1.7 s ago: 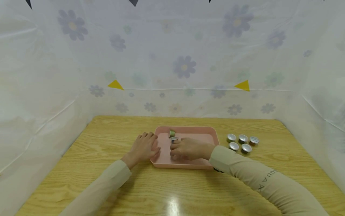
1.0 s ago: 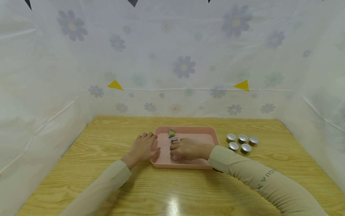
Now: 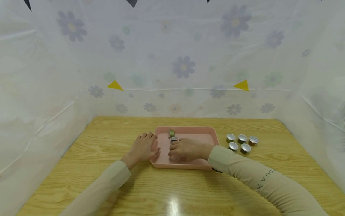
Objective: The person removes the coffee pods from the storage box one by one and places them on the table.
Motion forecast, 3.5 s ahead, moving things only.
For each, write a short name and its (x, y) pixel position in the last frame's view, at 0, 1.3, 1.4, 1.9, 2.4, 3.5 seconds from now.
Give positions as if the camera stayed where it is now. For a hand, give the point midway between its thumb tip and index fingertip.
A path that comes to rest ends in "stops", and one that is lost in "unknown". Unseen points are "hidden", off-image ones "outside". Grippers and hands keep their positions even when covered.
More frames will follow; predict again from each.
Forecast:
black coffee pod with silver lid: (176, 157) (184, 151) (185, 150) (193, 148) (200, 146) (217, 141)
right hand: (176, 158) (185, 153) (186, 153) (193, 150) (201, 148) (217, 142)

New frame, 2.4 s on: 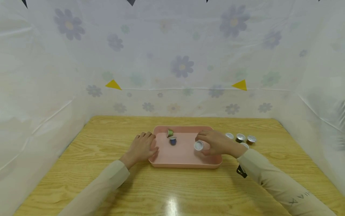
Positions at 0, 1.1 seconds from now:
black coffee pod with silver lid: (199, 145) (215, 140)
right hand: (200, 147) (216, 141)

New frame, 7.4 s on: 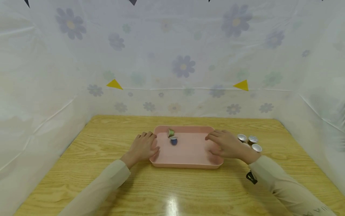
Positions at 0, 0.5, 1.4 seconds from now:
right hand: (209, 145) (198, 143) (185, 137)

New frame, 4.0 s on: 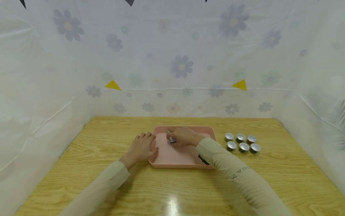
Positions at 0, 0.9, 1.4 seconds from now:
right hand: (171, 143) (173, 141) (173, 135)

